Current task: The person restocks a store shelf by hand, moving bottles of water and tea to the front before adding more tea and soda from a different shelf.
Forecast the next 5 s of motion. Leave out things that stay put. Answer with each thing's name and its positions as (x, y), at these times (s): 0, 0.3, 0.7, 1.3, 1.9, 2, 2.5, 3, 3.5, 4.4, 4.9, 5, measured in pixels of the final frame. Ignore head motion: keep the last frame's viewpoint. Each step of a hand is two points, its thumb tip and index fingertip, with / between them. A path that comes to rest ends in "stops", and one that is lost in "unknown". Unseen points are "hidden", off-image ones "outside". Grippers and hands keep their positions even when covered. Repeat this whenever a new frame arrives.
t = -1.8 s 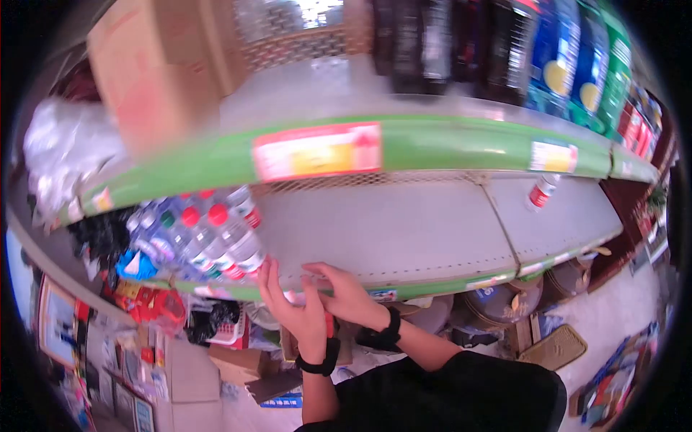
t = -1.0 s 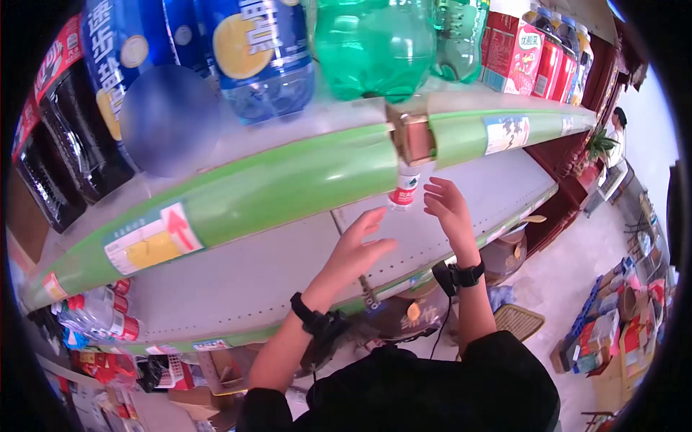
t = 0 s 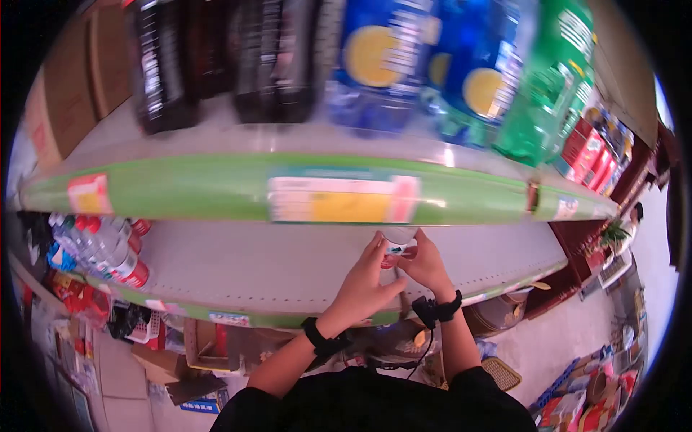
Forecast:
red-capped clear water bottle: (397, 245) (293, 234) (153, 230) (139, 215) (137, 214) (135, 214) (133, 227) (133, 227) (133, 227) hidden hidden hidden
left hand: (404, 280)/(387, 231) (304, 287)/(276, 240) (173, 288)/(152, 260) outside outside (115, 425)/(119, 428) unknown
right hand: (389, 256)/(401, 229) (293, 264)/(311, 234) (164, 262)/(172, 235) (149, 255)/(150, 228) (154, 265)/(156, 229) (152, 268)/(153, 231) (176, 340)/(169, 317) unknown

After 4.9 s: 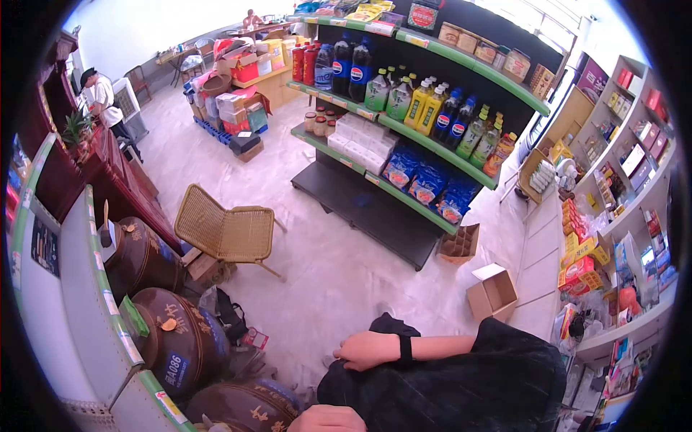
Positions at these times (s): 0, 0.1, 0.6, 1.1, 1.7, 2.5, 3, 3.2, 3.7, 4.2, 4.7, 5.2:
yellow tea bottle with white cap: (430, 111) (430, 111) (430, 111) (430, 111) (430, 111) (434, 108) (429, 115) (420, 132) (416, 149) (433, 209) (408, 249) (315, 321)
left hand: outside (368, 430)/outside (484, 349)/(479, 345) (528, 252)/(526, 252) (466, 172)/(461, 179) (440, 96)/(440, 83) (437, 101)/(439, 92) (432, 108)/(436, 101) (440, 121)/(445, 113) (462, 188)/(464, 180) (473, 233)/(470, 226) (458, 405)/(462, 389)
right hand: (349, 368)/(346, 358) (354, 363)/(350, 352) (411, 319)/(408, 311) (463, 274)/(458, 268) (457, 224)/(453, 221) (426, 128)/(427, 119) (419, 140)/(422, 134) (424, 134)/(421, 133) (426, 148)/(423, 153) (443, 207)/(442, 192) (420, 249)/(409, 233) (325, 349)/(300, 337)

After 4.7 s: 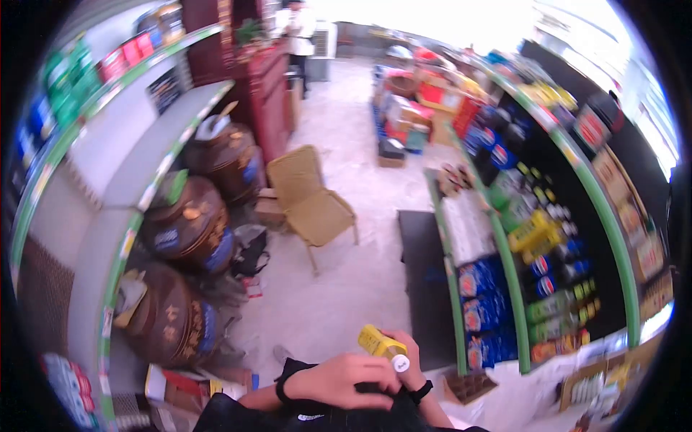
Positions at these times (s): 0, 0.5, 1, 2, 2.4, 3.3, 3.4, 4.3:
yellow tea bottle with white cap: (383, 347) (225, 312) (183, 305) (177, 237) (92, 269) (60, 354) (60, 357) hidden
left hand: (387, 397)/(394, 390) (144, 403)/(162, 411) (146, 410)/(150, 394) (172, 356)/(175, 328) (123, 310)/(108, 300) (102, 364)/(85, 367) (101, 366)/(87, 368) (166, 318)/(159, 308)
right hand: (374, 357)/(383, 335) (231, 328)/(230, 304) (200, 320)/(188, 301) (201, 260)/(185, 247) (124, 298)/(104, 275) (82, 366)/(69, 348) (84, 367)/(72, 350) (160, 309)/(154, 297)

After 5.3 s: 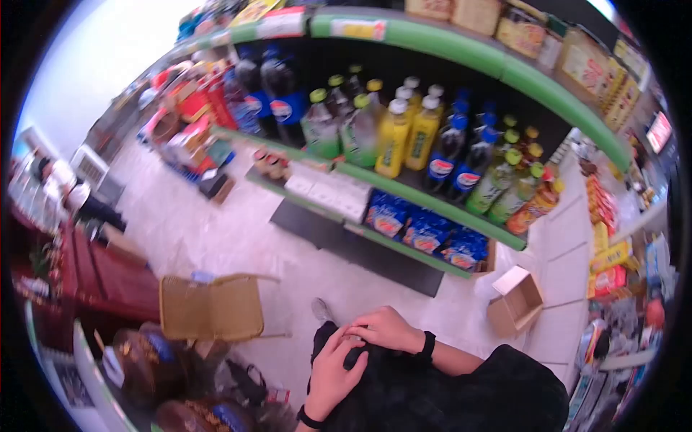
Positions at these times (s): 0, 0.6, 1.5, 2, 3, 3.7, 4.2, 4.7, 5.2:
yellow tea bottle with white cap: (391, 139) (391, 139) (384, 212) (402, 401) outside hidden hidden hidden hidden
left hand: (367, 354)/(362, 343) (350, 199)/(358, 187) (379, 223)/(386, 185) (384, 415)/(411, 400) outside unknown
right hand: (352, 331)/(352, 330) (391, 140)/(402, 125) (361, 215)/(399, 194) outside/(429, 430) outside unknown

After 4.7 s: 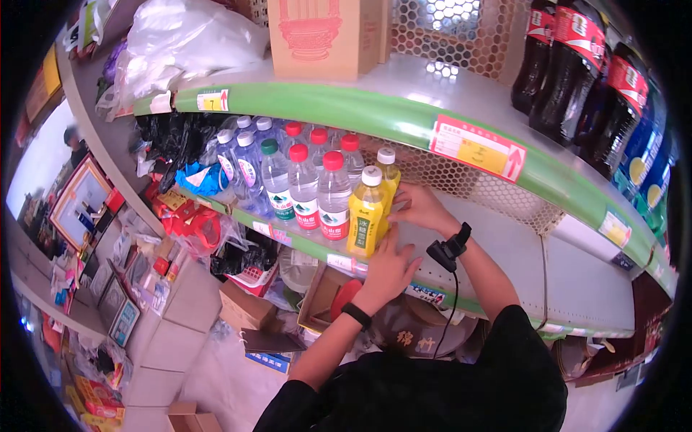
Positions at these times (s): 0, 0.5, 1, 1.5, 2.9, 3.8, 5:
left hand: (419, 260)/(412, 246) (417, 258)/(412, 248) (318, 361)/(318, 352) (323, 379)/(331, 371) unknown
right hand: (389, 217)/(385, 194) (383, 216)/(385, 195) (435, 336)/(435, 328) outside unknown

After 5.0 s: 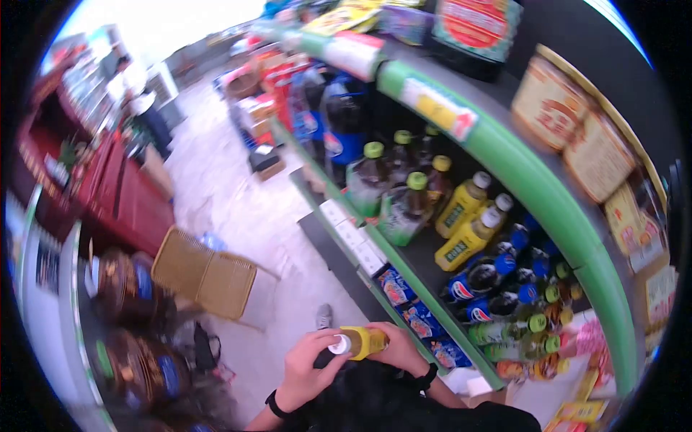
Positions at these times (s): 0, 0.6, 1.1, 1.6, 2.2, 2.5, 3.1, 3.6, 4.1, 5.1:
yellow tea bottle with white cap: (360, 342) (274, 427) outside hidden hidden hidden hidden hidden hidden hidden
left hand: (349, 354)/(339, 341) outside/(242, 430) outside unknown
right hand: (364, 354)/(367, 326) (304, 431)/(294, 408) outside outside unknown

